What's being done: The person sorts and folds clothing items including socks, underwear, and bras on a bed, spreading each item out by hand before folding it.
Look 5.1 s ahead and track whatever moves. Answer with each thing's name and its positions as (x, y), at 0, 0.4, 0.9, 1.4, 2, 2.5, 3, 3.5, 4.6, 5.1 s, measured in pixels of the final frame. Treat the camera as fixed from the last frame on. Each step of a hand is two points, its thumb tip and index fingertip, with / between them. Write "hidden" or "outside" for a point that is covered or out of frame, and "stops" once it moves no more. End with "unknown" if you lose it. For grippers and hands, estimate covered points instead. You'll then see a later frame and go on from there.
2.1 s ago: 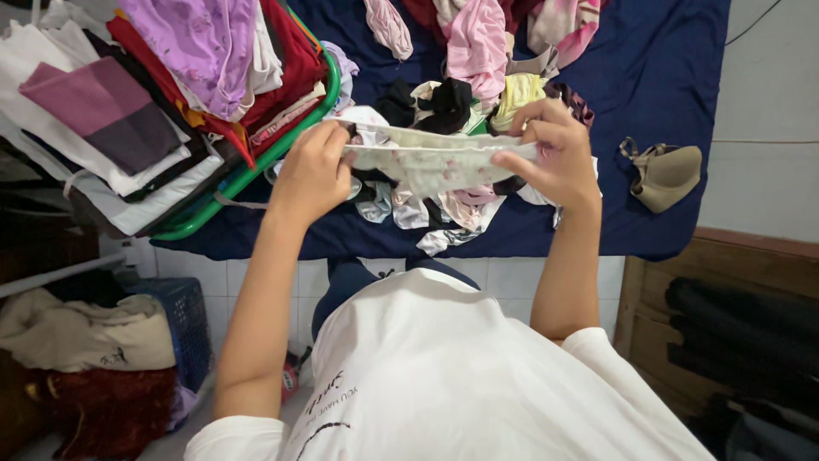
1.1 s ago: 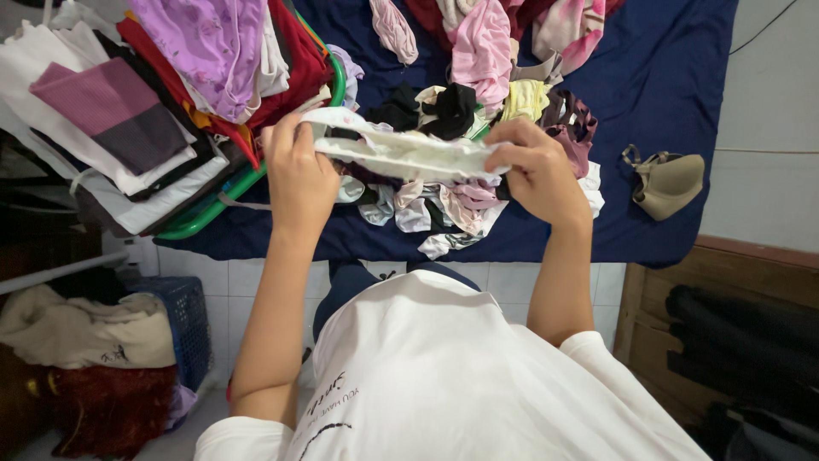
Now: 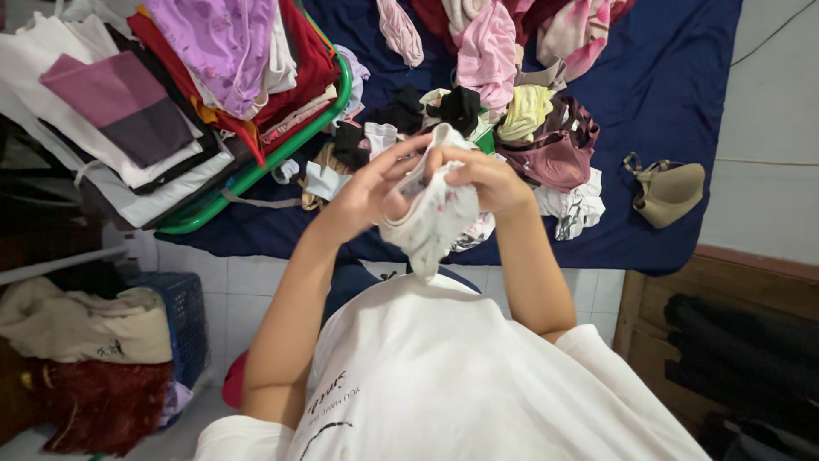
white floral underwear: (433, 211) (416, 165) (395, 145) (220, 23) (240, 54) stops
light blue underwear with white waistband: (381, 202) (381, 202) (381, 202) (381, 202) (381, 202) (381, 202) (381, 202) (381, 202) (394, 127) (425, 152)
black garment: (348, 145) (348, 145) (348, 145) (348, 145) (348, 145) (348, 145) (348, 145) (445, 119) (403, 111) (403, 111)
peach ruffled underwear: hidden hidden hidden (349, 136) (349, 136) (380, 143) (398, 148) (453, 149) (449, 103) (449, 103)
left hand: (411, 207)/(425, 137) (399, 186)/(414, 134) (400, 175)/(400, 144) (242, 76)/(220, 50) (217, 63)/(199, 48) (276, 89)/(266, 60) (320, 164)/(316, 139) (356, 192)/(356, 184) (403, 156)/(400, 149) (396, 164)/(402, 163)
right hand: (456, 178)/(439, 180) (441, 136)/(454, 95) (404, 103)/(404, 94) outside (298, 12)/outside (287, 83)/(265, 64) (405, 173)/(402, 157) (482, 146)/(476, 130) (419, 185)/(419, 174) (476, 133)/(467, 142)

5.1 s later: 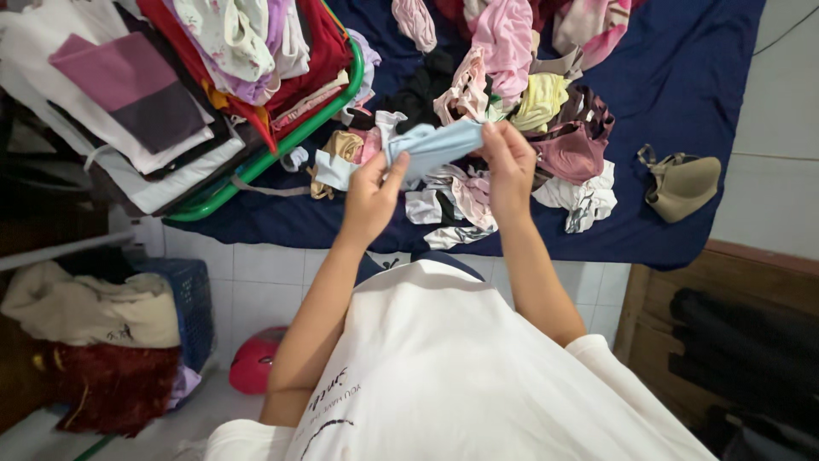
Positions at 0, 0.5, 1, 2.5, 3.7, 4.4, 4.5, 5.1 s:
light blue underwear with white waistband: (433, 147) (462, 173) (496, 136) (458, 151) (424, 204) (407, 174) (395, 169) (287, 33)
left hand: (403, 160)/(409, 159) (409, 188)/(393, 175) (408, 153)/(410, 142) (410, 198)/(400, 193) (395, 155)/(377, 94) (368, 193)/(400, 119) (356, 184)/(391, 110) (281, 95)/(267, 63)
right hand: (487, 129)/(477, 137) (542, 102)/(528, 109) (514, 119)/(507, 112) (522, 119)/(529, 132) (506, 234)/(503, 221) (414, 142)/(401, 105) (403, 145)/(385, 125) outside

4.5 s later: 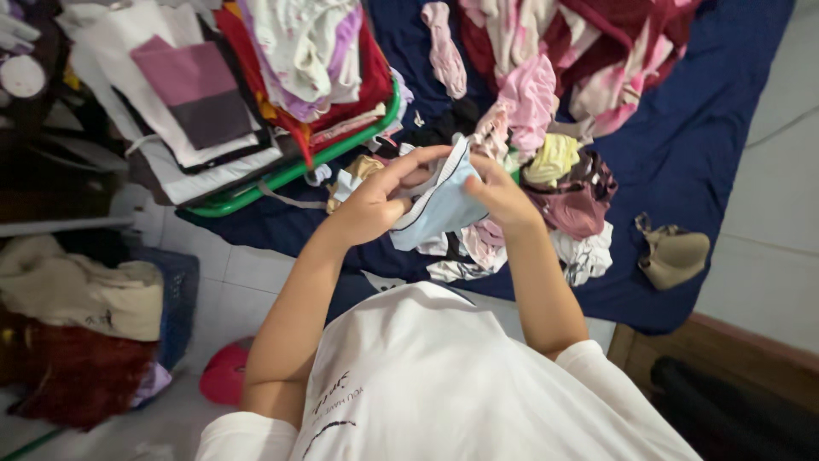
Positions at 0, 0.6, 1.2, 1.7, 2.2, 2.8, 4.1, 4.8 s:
light blue underwear with white waistband: (442, 202) (374, 73) (307, 75) stops
pale pink underwear with dark trim: (481, 247) (481, 247) (481, 247) (481, 247) (487, 249) (504, 225) (497, 202) (500, 230)
pale grey-blue small garment: (451, 208) (451, 208) (451, 208) (451, 208) (451, 208) (470, 200) (415, 168) (415, 168)
left hand: (406, 210)/(451, 151) (354, 122)/(345, 93) (305, 75)/(264, 45) (423, 179)/(426, 172) (452, 229)/(455, 224) (465, 222)/(464, 202) (429, 203)/(436, 189) (405, 267)/(395, 247)
right hand: (455, 183)/(439, 163) outside (398, 44)/(408, 16) (483, 174)/(487, 162) (460, 249)/(464, 245) (487, 206)/(489, 194) (581, 185)/(583, 170) (579, 185)/(575, 217)

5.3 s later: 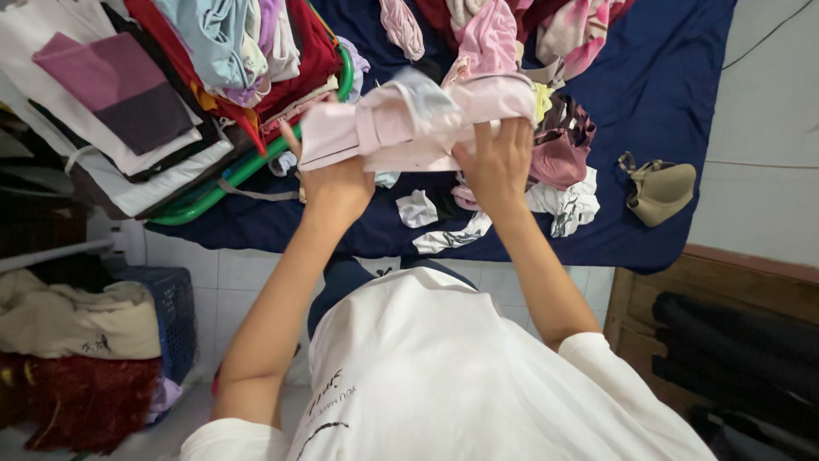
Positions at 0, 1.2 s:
pale pink underwear with dark trim: (416, 125) (425, 162)
left hand: (367, 160)/(365, 119) (353, 166)/(329, 160)
right hand: (456, 153)/(472, 113) (504, 173)/(510, 156)

